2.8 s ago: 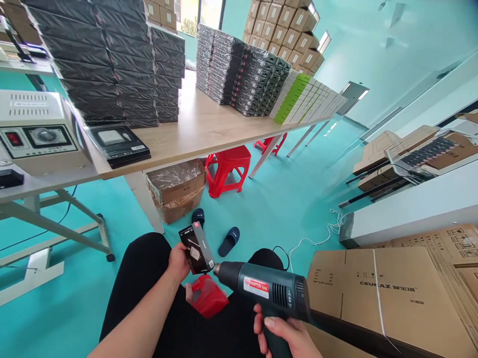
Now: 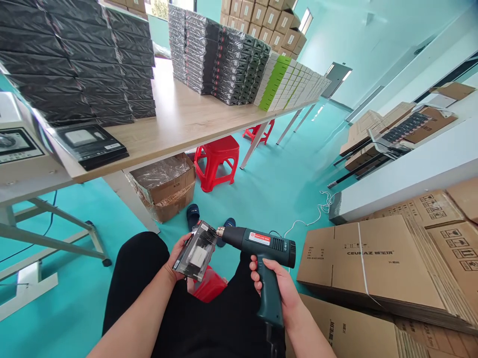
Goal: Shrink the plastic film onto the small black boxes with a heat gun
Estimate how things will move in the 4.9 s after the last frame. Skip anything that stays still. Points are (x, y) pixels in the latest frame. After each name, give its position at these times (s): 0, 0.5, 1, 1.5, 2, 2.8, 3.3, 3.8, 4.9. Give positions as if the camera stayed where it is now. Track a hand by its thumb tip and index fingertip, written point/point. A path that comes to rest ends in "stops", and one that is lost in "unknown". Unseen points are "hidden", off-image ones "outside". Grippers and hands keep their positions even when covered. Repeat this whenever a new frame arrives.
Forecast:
left hand: (195, 234)/(210, 238) (196, 234)/(208, 239) (193, 234)/(201, 238) (191, 234)/(202, 238) (190, 232)/(201, 234) (184, 229)/(192, 235) (181, 229)/(188, 235) (185, 234)/(191, 232) (184, 239)/(184, 237)
right hand: (264, 259)/(254, 257) (250, 264)/(241, 262) (235, 295)/(231, 296) (254, 267)/(247, 265) (252, 282)/(244, 279) (244, 270)/(237, 268) (257, 266)/(249, 264) (260, 267)/(251, 265) (258, 290)/(248, 284)

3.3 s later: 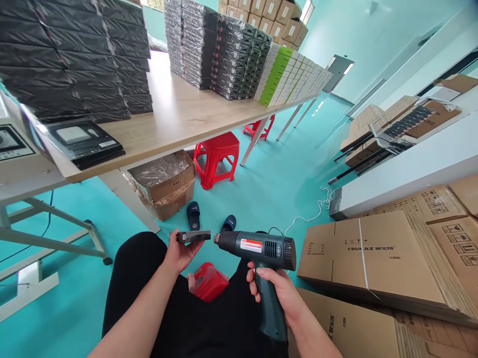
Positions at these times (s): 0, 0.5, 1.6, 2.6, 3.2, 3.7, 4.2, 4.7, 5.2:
left hand: (182, 229)/(189, 234) (187, 233)/(192, 231) (185, 239)/(185, 237) (198, 250)/(198, 248) (201, 246)/(205, 236) (201, 248)/(206, 237) (198, 247)/(202, 236) (189, 237)/(196, 235) (204, 241)/(206, 237)
right hand: (260, 267)/(252, 264) (263, 267)/(254, 265) (261, 292)/(251, 285) (272, 271)/(260, 267) (270, 276)/(262, 273) (265, 272)/(257, 270) (268, 270)/(260, 267) (257, 302)/(246, 295) (281, 275)/(270, 272)

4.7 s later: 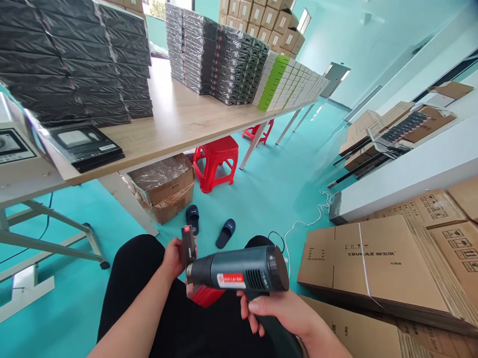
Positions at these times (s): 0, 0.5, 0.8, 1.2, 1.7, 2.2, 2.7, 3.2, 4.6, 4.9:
left hand: (186, 240)/(193, 239) (200, 244)/(203, 240) (201, 254)/(209, 242) (200, 254)/(208, 242) (199, 257)/(210, 244) (197, 257)/(209, 243) (196, 254)/(206, 240) (194, 251)/(199, 241) (178, 239)/(183, 237) (186, 230)/(206, 237)
right hand: (252, 306)/(242, 299) (277, 279)/(266, 276) (282, 269)/(271, 268) (275, 271)/(266, 270) (261, 279)/(252, 276) (248, 278)/(241, 276) (258, 270)/(251, 268) (261, 266)/(254, 264) (253, 313)/(243, 306) (261, 274)/(252, 272)

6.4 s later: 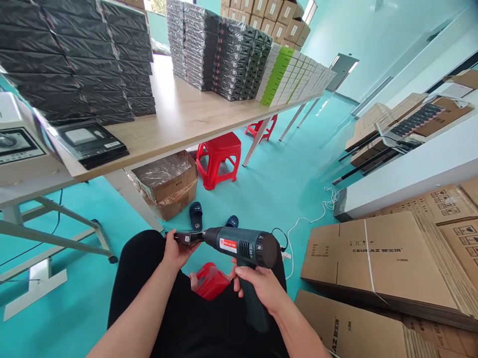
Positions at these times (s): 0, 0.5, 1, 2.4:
left hand: (177, 228)/(184, 231) (175, 226)/(181, 228) (175, 226)/(180, 229) (187, 231)/(198, 230)
right hand: (234, 269)/(228, 268) (235, 264)/(228, 260) (235, 262)/(229, 258) (250, 235)/(243, 234)

